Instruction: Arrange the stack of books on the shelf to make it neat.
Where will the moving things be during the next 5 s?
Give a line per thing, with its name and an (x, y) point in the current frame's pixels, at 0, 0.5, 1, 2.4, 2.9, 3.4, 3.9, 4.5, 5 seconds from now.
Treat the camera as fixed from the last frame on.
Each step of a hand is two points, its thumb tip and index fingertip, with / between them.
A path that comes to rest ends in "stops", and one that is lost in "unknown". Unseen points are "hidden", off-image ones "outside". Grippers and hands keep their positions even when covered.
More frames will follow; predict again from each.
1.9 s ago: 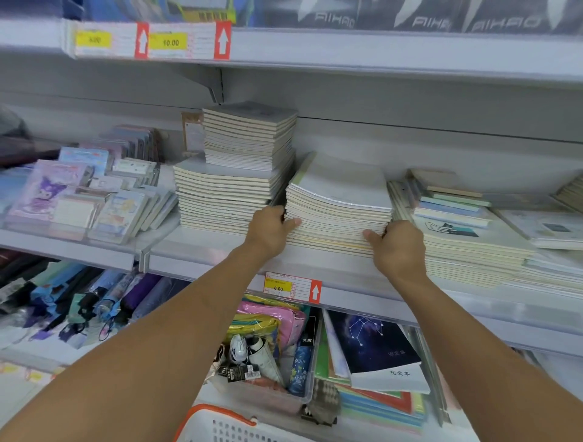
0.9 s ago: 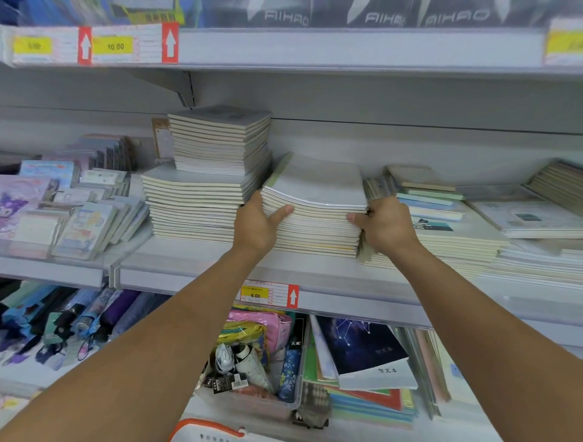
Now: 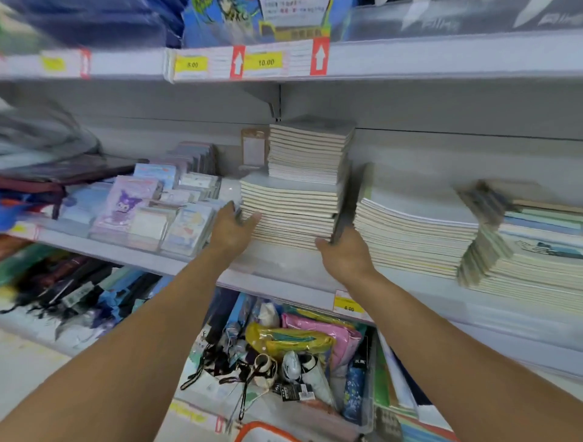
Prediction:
left hand: (261, 212)/(235, 200) (263, 201)/(256, 193) (265, 197)/(256, 192) (318, 141)/(265, 132) (307, 170)/(276, 150) (303, 177)/(269, 157) (278, 197)/(263, 183) (276, 206)/(261, 196) (270, 213)/(260, 202)
right hand: (313, 237)/(332, 227) (306, 219)/(329, 207) (284, 219)/(323, 194) (315, 120)/(332, 135) (301, 167)/(323, 153) (307, 184)/(320, 169) (301, 210)/(323, 188) (317, 203)/(324, 194) (316, 247)/(321, 221)

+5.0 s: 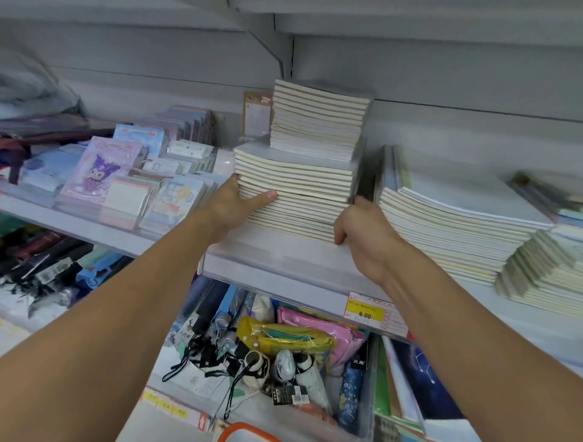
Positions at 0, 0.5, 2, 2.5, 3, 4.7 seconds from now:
stack of small grey notebooks: (319, 121) (319, 121) (327, 119) (325, 118) (331, 116) (323, 115)
left hand: (274, 193)/(262, 180) (272, 181)/(265, 174) (277, 80)/(260, 94) (272, 72)/(263, 106) (273, 61)/(275, 102) (281, 127)/(269, 121)
right hand: (328, 238)/(335, 207) (312, 216)/(339, 178) (406, 68)/(349, 119) unknown

